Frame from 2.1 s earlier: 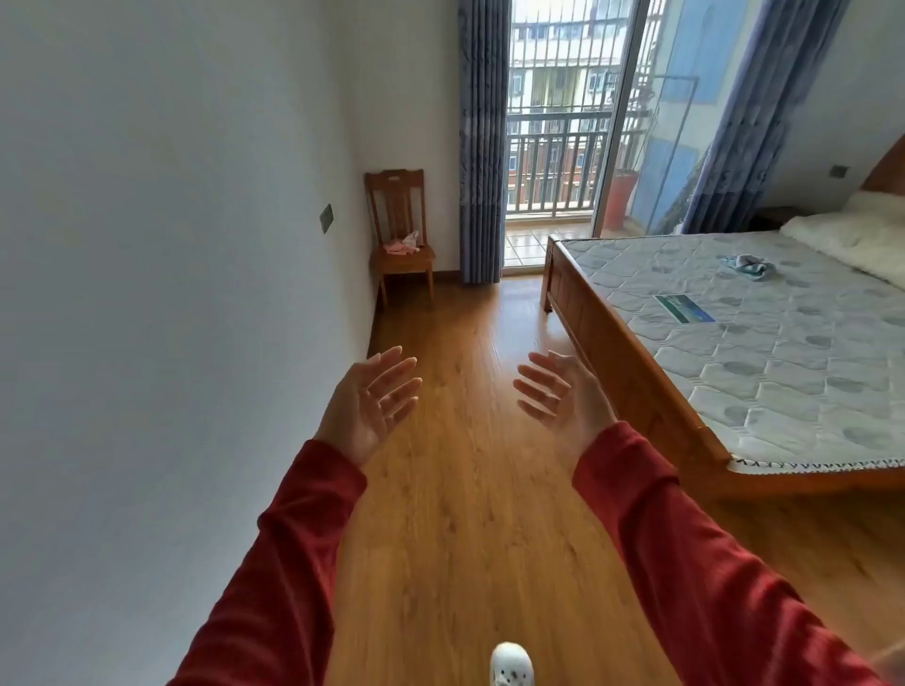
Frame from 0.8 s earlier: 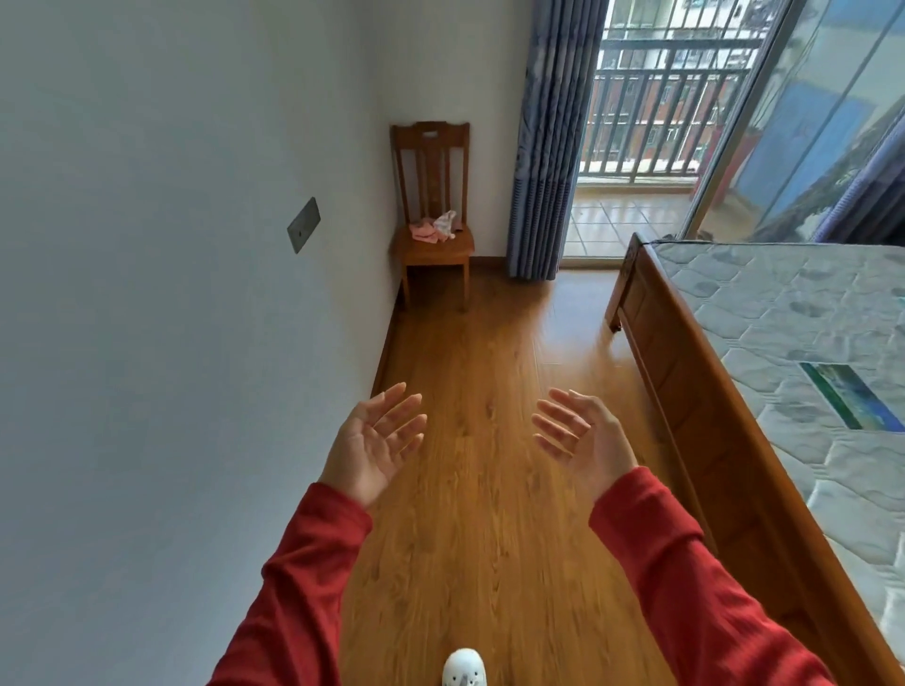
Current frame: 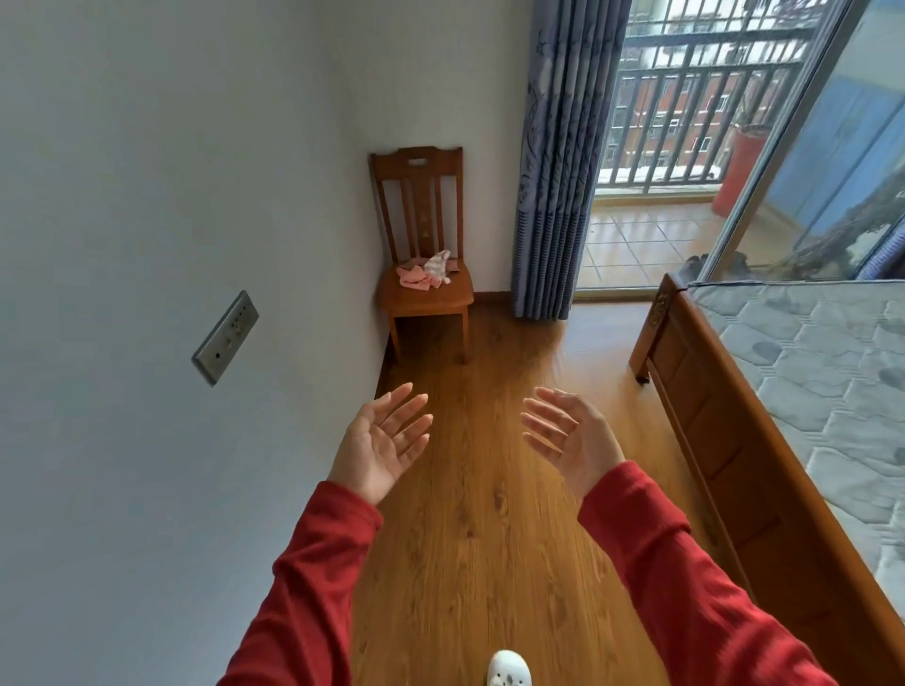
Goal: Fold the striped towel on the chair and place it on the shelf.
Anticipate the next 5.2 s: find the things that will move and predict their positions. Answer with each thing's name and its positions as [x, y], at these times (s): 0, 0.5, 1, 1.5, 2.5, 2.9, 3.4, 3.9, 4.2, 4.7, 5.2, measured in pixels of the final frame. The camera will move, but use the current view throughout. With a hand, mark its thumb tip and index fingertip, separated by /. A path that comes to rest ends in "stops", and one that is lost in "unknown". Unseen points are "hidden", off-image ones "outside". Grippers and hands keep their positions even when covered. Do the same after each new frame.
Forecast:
pink and white striped towel: [437, 266] [437, 266] [437, 266] [437, 266] [437, 266] [437, 266] [438, 263] [437, 246] [434, 225] [419, 218] [425, 263]
left hand: [389, 399]/[411, 390] [393, 292]/[406, 289] [390, 225]/[401, 224] [410, 186]/[419, 186] [406, 176]/[412, 176] [417, 223]/[421, 224] [443, 265]/[435, 271] [424, 258]/[423, 261] [415, 237]/[414, 241] [396, 225]/[396, 226] [405, 264]/[406, 262]
right hand: [554, 398]/[536, 396] [506, 293]/[494, 295] [470, 227]/[462, 230] [471, 184]/[466, 186] [444, 181]/[438, 182] [443, 224]/[441, 224] [445, 248]/[444, 251] [441, 229]/[439, 226] [442, 210]/[440, 208] [441, 207]/[438, 207] [449, 255]/[449, 260]

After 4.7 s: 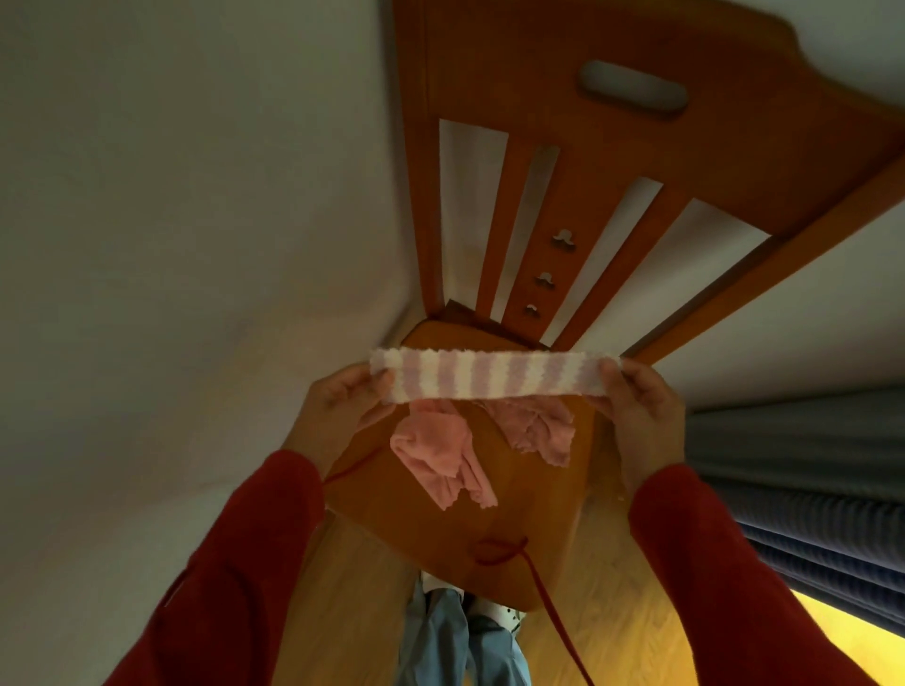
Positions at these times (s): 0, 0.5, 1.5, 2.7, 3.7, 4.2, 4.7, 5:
pink and white striped towel: [495, 375] [466, 453] [464, 448] [463, 384] [472, 415] [478, 400] [747, 183] hidden
left hand: [388, 381]/[398, 364] [397, 463]/[402, 458] [416, 454]/[404, 459] [466, 404]/[477, 389] [439, 416]/[451, 410] [441, 353]/[453, 355] [696, 96]/[744, 128] unknown
right hand: [607, 364]/[597, 360] [551, 460]/[548, 453] [513, 462]/[506, 478] [470, 406]/[464, 384] [487, 426]/[482, 404] [495, 394]/[493, 376] outside/[780, 145] unknown

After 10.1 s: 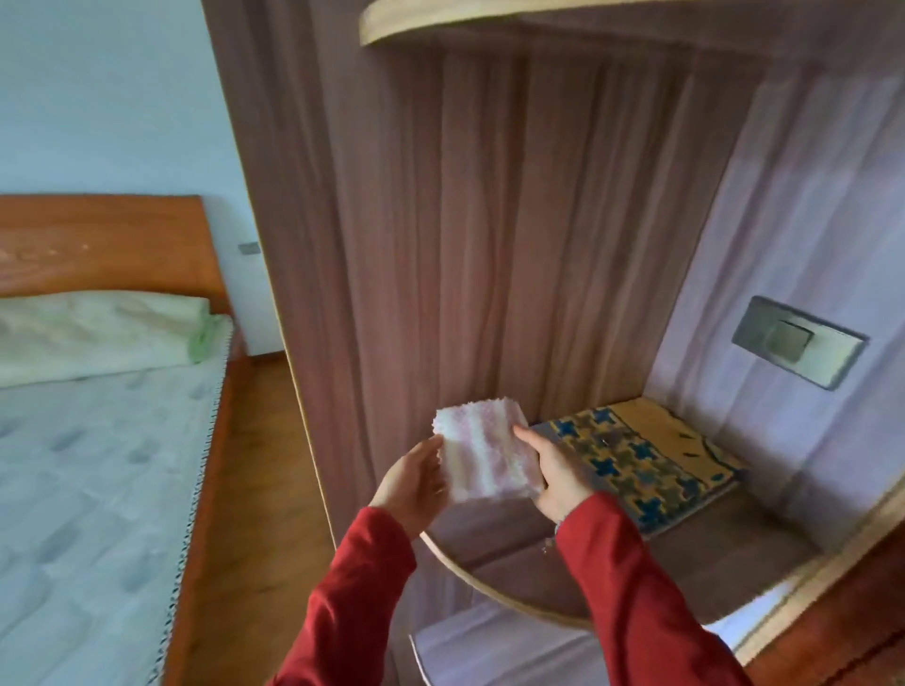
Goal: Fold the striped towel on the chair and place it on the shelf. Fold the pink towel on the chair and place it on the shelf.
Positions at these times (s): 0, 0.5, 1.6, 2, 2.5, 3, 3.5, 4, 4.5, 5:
pink and white striped towel: [485, 450] [483, 493] hidden hidden hidden hidden hidden hidden hidden hidden
left hand: [443, 442]/[437, 455] [447, 479]/[427, 470] [51, 452]/[107, 413] unknown
right hand: [512, 435]/[505, 432] [501, 449]/[507, 464] [344, 346]/[306, 366] outside unknown

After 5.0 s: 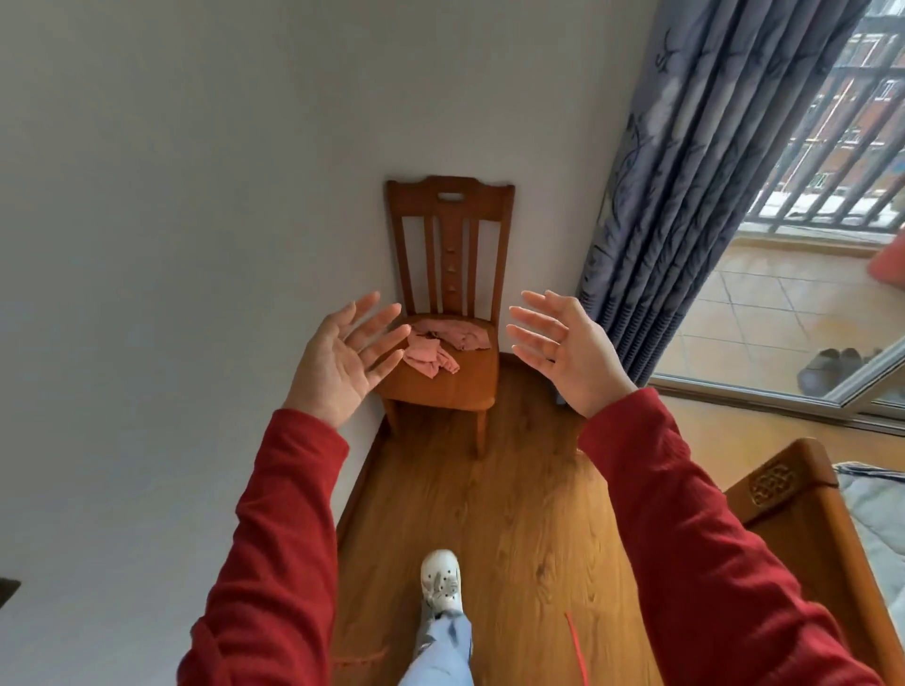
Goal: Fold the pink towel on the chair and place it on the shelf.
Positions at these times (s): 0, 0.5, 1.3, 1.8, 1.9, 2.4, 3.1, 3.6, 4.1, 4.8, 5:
bright pink towel: [428, 355] [428, 355] [428, 355] [428, 355] [428, 355] [426, 357] [414, 327] [406, 293] [413, 331] [419, 362] [419, 364]
left hand: [355, 308]/[378, 298] [333, 212]/[354, 210] [376, 220]/[389, 223] [388, 285]/[395, 286] [390, 304]/[394, 305] [411, 356]/[415, 350] [401, 340]/[395, 343] [380, 300]/[377, 298] [383, 348]/[387, 342] [382, 366]/[385, 370] [381, 363]/[381, 367]
right hand: [545, 296]/[520, 298] [455, 206]/[440, 208] [446, 214]/[437, 220] [439, 278]/[435, 280] [436, 296]/[434, 296] [433, 348]/[431, 352] [442, 300]/[437, 298] [444, 273]/[444, 274] [461, 328]/[456, 327] [452, 342]/[450, 346] [447, 340]/[443, 343]

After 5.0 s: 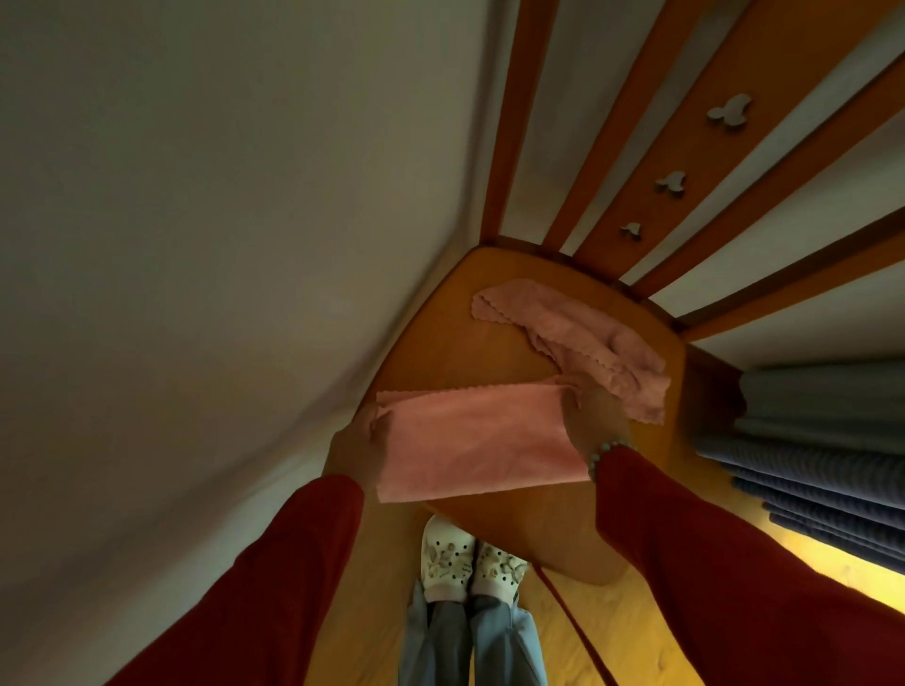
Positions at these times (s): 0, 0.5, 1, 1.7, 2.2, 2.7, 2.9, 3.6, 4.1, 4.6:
bright pink towel: [478, 443] [477, 437] [482, 435] [464, 432] [426, 439] [415, 451] [415, 450] [413, 447] [441, 428] [521, 342]
left hand: [382, 413]/[384, 404] [380, 396]/[379, 398] [438, 455]/[422, 424] [461, 478]/[462, 421] [382, 396]/[405, 415] [377, 442]/[385, 433] [380, 446]/[385, 438] [403, 481]/[393, 491] [415, 458]/[410, 453] [466, 358]/[473, 331]
right hand: [569, 389]/[554, 381] [566, 381]/[566, 371] [571, 419]/[595, 407] [519, 449]/[538, 451] [389, 479]/[399, 430] [425, 506]/[413, 482] [450, 481]/[443, 460] [446, 439]/[467, 439] [454, 427]/[449, 420] [553, 340]/[542, 338]

